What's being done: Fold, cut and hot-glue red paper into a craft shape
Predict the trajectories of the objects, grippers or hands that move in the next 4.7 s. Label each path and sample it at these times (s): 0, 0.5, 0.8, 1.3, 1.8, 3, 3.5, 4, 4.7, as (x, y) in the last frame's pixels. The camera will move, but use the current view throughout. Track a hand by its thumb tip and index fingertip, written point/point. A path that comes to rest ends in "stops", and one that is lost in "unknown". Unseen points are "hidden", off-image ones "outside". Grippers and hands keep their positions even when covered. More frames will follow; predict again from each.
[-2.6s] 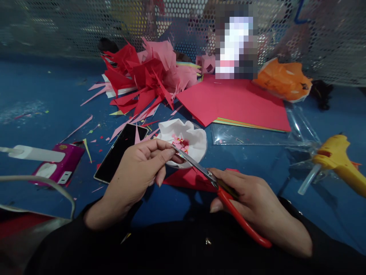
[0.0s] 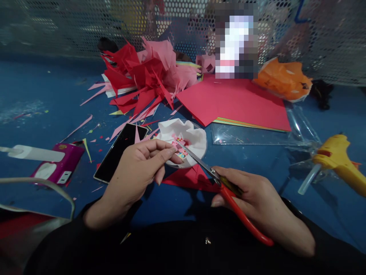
right hand: (208, 198)/(212, 191) (207, 200)/(208, 183) (204, 203)/(207, 186) (204, 199)/(204, 185) (204, 201)/(207, 191) (204, 205)/(204, 181) (203, 200)/(205, 187) (204, 202)/(205, 189) (207, 194)/(203, 182)

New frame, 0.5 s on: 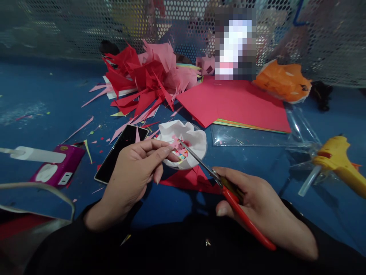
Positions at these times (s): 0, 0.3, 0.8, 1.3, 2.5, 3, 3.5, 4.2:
scissors with red and yellow handles: (225, 186) (222, 189) (219, 190) (220, 190) (222, 188) (219, 190) (219, 190) (223, 187)
right hand: (208, 202)/(208, 184) (205, 204)/(207, 188) (205, 200)/(204, 186) (204, 202)/(207, 193) (205, 206)/(205, 182) (204, 201)/(205, 188) (205, 203)/(205, 191) (207, 196)/(203, 184)

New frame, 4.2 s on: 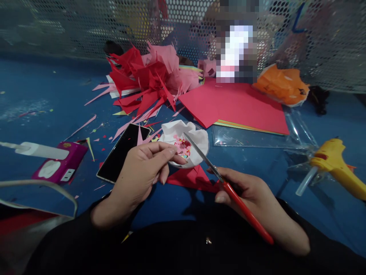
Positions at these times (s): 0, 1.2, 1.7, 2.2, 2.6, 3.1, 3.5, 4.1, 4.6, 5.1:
scissors with red and yellow handles: (224, 184) (243, 150) (244, 141) (249, 137) (252, 142) (256, 145) stops
white paper bowl with clippings: (186, 143) (186, 143) (182, 136) (173, 126) stops
folded red paper shape: (195, 180) (195, 180) (195, 180) (195, 180) (195, 180) (211, 195) (221, 210) outside outside (241, 224)
left hand: (178, 147)/(180, 155) (148, 127)/(153, 128) (193, 167)/(179, 161) (169, 160)/(173, 146) (194, 203)/(194, 192) (198, 214)/(199, 204) (196, 210)/(198, 205) (238, 225)/(247, 217) (230, 223)/(248, 217) (223, 237)/(227, 233)
right hand: (208, 193)/(204, 182) (233, 151)/(235, 141) (243, 143)/(244, 135) (246, 140)/(248, 137) (252, 145)/(250, 142) (226, 172)/(229, 167) (228, 177)/(231, 172) (259, 197)/(253, 192) (257, 236)/(237, 234) (242, 219)/(233, 208)

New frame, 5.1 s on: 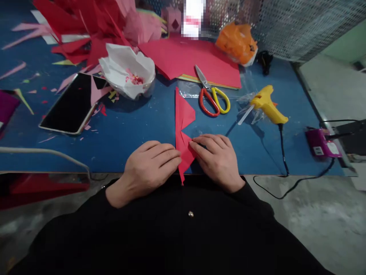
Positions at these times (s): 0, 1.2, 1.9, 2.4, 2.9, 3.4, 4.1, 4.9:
folded red paper shape: (184, 134) (185, 131) (186, 119) (187, 109) (186, 119) stops
left hand: (178, 161)/(182, 159) (178, 163)/(183, 160) (298, 174)/(246, 165) (206, 138)/(202, 139) (175, 148)/(183, 148) (179, 148)/(177, 152) (180, 148)/(177, 151) (180, 147)/(181, 146)
right hand: (195, 149)/(189, 144) (189, 160)/(187, 162) unknown

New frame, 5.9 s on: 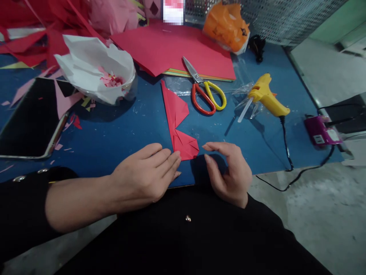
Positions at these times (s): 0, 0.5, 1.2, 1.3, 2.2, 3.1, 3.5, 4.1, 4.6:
folded red paper shape: (177, 125) (177, 125) (178, 125) (177, 126) (177, 127) (169, 117) (151, 111) (171, 84) (169, 109)
left hand: (180, 170)/(184, 162) (179, 172)/(182, 160) (179, 173)/(181, 162) (180, 173)/(180, 162) (174, 147)/(172, 146) (163, 124)/(161, 141) (113, 76)/(128, 120) (146, 98)/(148, 107) (168, 127)/(147, 145)
right hand: (206, 156)/(201, 149) (189, 185)/(185, 162) (192, 180)/(186, 163) (192, 181)/(186, 163) (197, 165)/(187, 160) (186, 116)/(182, 110) (171, 99)/(163, 95) (182, 96)/(184, 105) (187, 147)/(170, 139)

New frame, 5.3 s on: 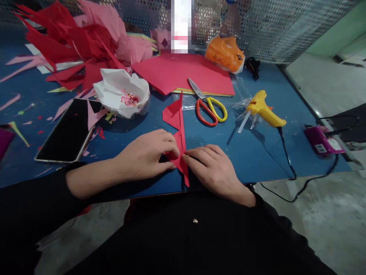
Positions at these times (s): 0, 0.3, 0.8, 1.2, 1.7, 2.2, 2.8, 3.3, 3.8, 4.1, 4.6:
folded red paper shape: (178, 134) (178, 130) (177, 128) (177, 127) (177, 127) (177, 126) (177, 127) (178, 127) (176, 130) (176, 127) (175, 132)
left hand: (175, 164)/(175, 160) (175, 165)/(174, 159) (174, 152)/(169, 156) (173, 151)/(168, 156) (174, 151)/(167, 155) (178, 153)/(186, 147) (175, 155)/(186, 148) (177, 155)/(180, 150) (174, 174)/(175, 158) (177, 160)/(178, 158) (174, 168)/(176, 158)
right hand: (190, 162)/(181, 160) (190, 159)/(186, 161) (188, 153)/(187, 156) (186, 151)/(188, 157) (184, 152)/(189, 155) (186, 151)/(190, 148) (190, 154)/(190, 149) (190, 171)/(178, 156) (189, 168)/(177, 157) (189, 166)/(175, 157) (192, 168)/(177, 157)

